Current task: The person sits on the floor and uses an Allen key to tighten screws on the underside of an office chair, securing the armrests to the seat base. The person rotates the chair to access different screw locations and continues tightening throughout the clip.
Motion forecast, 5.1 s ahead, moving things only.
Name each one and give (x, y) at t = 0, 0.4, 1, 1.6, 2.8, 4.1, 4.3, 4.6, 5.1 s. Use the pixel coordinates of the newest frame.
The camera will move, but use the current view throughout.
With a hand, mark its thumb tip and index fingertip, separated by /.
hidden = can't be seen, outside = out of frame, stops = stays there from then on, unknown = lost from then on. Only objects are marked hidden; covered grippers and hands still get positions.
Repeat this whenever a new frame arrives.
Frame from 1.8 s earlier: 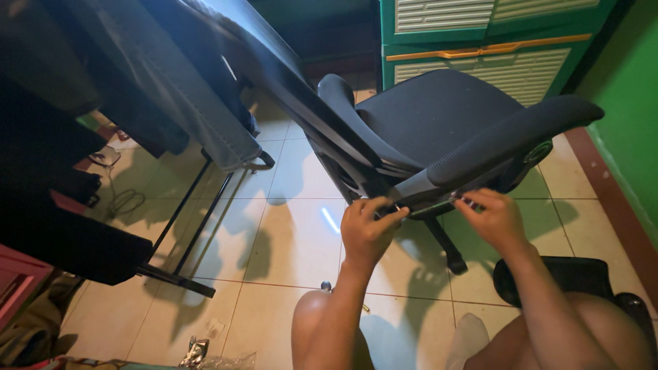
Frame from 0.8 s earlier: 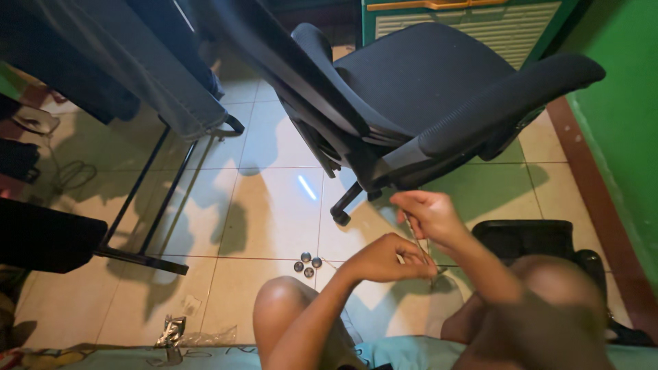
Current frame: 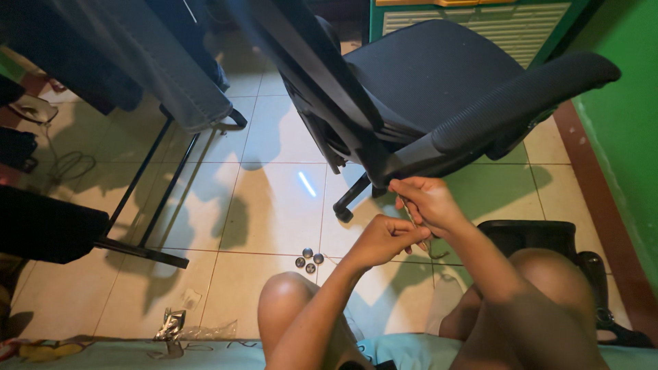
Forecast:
silver Allen key: (414, 223) (413, 218) (410, 216) (403, 210) (407, 208) (405, 212) (408, 215) (400, 214) (401, 218)
left hand: (424, 233)/(424, 244) (423, 226)/(431, 236) (417, 220)/(424, 227) (346, 164)/(370, 169) (392, 186)/(404, 190) (387, 186)/(396, 184) (386, 185)/(399, 184) (387, 183)/(395, 185) (382, 183)/(400, 179)
right hand: (398, 184)/(393, 192) (413, 185)/(404, 200) (428, 246)/(416, 254) (428, 231)/(416, 255) (446, 232)/(413, 243) (438, 230)/(416, 262) (410, 240)/(408, 251) (404, 248)/(407, 252) (415, 224)/(399, 239)

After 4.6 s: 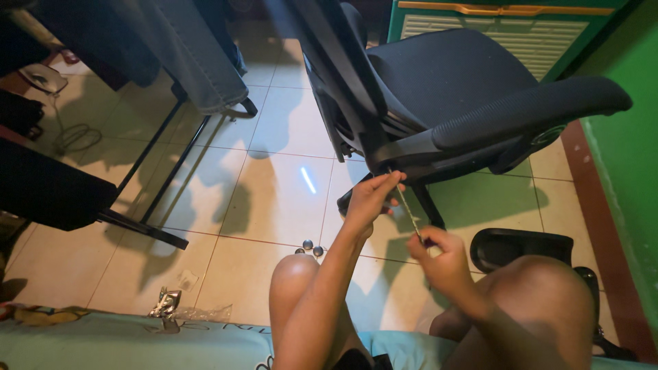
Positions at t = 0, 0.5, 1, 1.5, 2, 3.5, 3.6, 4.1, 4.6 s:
silver Allen key: (407, 208) (408, 211) (406, 208) (435, 213) (450, 215) (453, 220) stops
black office chair: (430, 96) (430, 96) (430, 96) (436, 95) (443, 95) (418, 95) stops
left hand: (397, 176)/(405, 180) (393, 175)/(410, 173) (388, 170)/(400, 172) (376, 174)/(389, 178) (345, 175)/(358, 185) (441, 185)/(450, 192) (441, 186)/(451, 192) (447, 200)/(454, 206) (453, 203)/(456, 202)
right hand: (408, 240)/(410, 245) (421, 218)/(404, 231) (417, 224)/(409, 238) (459, 242)/(450, 257) (460, 242)/(448, 254) (458, 237)/(447, 245) stops

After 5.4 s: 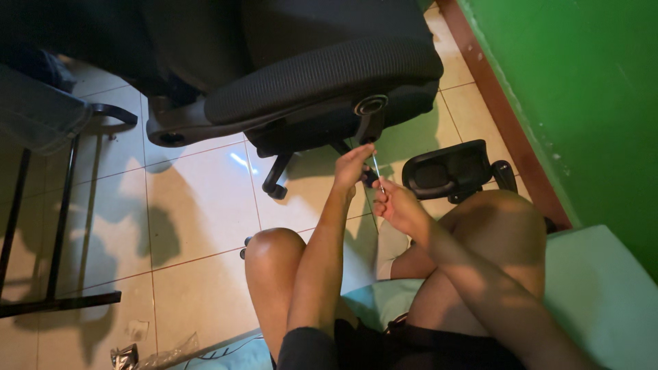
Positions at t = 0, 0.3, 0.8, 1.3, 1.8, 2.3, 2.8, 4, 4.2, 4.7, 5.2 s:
silver Allen key: (376, 170) (377, 168) (378, 174) (375, 177) (371, 179) (359, 194) (340, 170) (333, 154) (333, 154) (334, 151) (341, 148)
left hand: (371, 147)/(373, 147) (370, 146)/(371, 146) (370, 146)/(372, 145) (367, 148)/(369, 147) (365, 151)/(366, 152) (362, 172)/(365, 170) (334, 173)/(327, 173) (317, 157)/(316, 154) (317, 156)/(317, 151) (319, 152)/(318, 150) (322, 146)/(321, 142)
right hand: (384, 178)/(378, 187) (387, 177)/(377, 184) (377, 199)/(374, 204) (368, 202)/(377, 215) (368, 205)/(378, 219) (356, 224)/(358, 219) (369, 158)/(360, 158) (362, 144)/(355, 149) (362, 144)/(355, 149) (364, 143)/(358, 149) (368, 146)/(367, 148)

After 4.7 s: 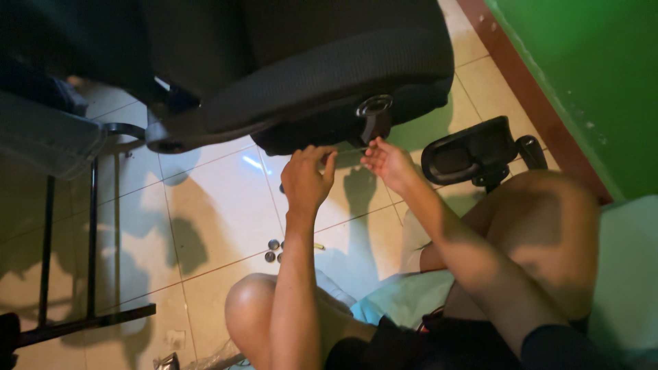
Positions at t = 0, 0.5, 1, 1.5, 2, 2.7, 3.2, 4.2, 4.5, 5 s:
silver Allen key: (349, 151) (356, 147) (360, 150) (355, 155) (358, 154) (360, 156) stops
left hand: (333, 156)/(332, 154) (336, 150)/(334, 146) (339, 152)/(337, 149) (348, 169)/(330, 159) (346, 149)/(334, 158) (347, 152)/(338, 161) (347, 152)/(337, 160) (345, 157)/(338, 164) (353, 166)/(354, 168) (363, 171)/(356, 164)
right hand: (379, 139)/(373, 146) (383, 141)/(382, 143) (384, 151)/(397, 131) (376, 159)/(392, 140) (375, 158)/(392, 141) (375, 159)/(391, 143) (373, 158)/(383, 139) (357, 155)/(353, 155) (358, 170)/(358, 173) (360, 164)/(359, 169)

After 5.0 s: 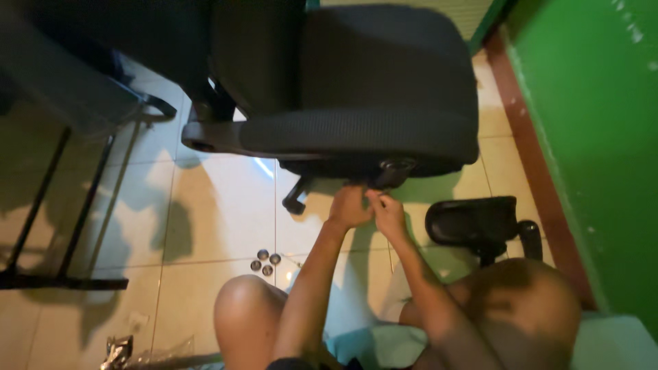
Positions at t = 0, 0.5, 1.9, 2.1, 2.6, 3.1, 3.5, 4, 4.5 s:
silver Allen key: (370, 192) hidden (404, 184) (405, 188) (407, 187) (405, 188) (407, 185) (406, 200) (401, 228)
left hand: (371, 203)/(367, 194) (394, 193)/(378, 197) (404, 183)/(391, 181) (405, 182)/(391, 181) (406, 183)/(396, 185) (403, 184)/(396, 186) (406, 186)/(400, 188) (400, 195)/(395, 196) (393, 253)/(396, 247)
right hand: (371, 196)/(367, 199) (373, 204)/(369, 194) (406, 192)/(410, 187) (410, 190)/(413, 186) (411, 190)/(414, 190) (410, 193)/(410, 195) (412, 183)/(412, 188) (411, 202)/(416, 196) (415, 190)/(401, 187)

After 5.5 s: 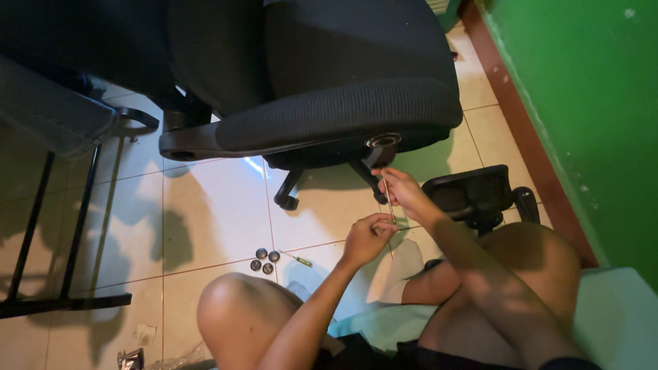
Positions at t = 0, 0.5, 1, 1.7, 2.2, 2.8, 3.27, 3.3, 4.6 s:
silver Allen key: (390, 199) (391, 199) (387, 204) (385, 191) (380, 188) (380, 185) stops
left hand: (393, 230)/(392, 220) (394, 222)/(396, 216) (386, 221)/(394, 217) (395, 210)/(399, 211) (387, 200)/(394, 203) (382, 197)/(394, 200) (388, 196)/(393, 196) stops
right hand: (385, 173)/(374, 175) (384, 166)/(374, 170) (381, 168)/(372, 170) (379, 173)/(372, 176) (403, 195)/(384, 225) (389, 213)/(392, 226) (386, 217)/(397, 223) (385, 216)/(397, 223) (389, 214)/(391, 230)

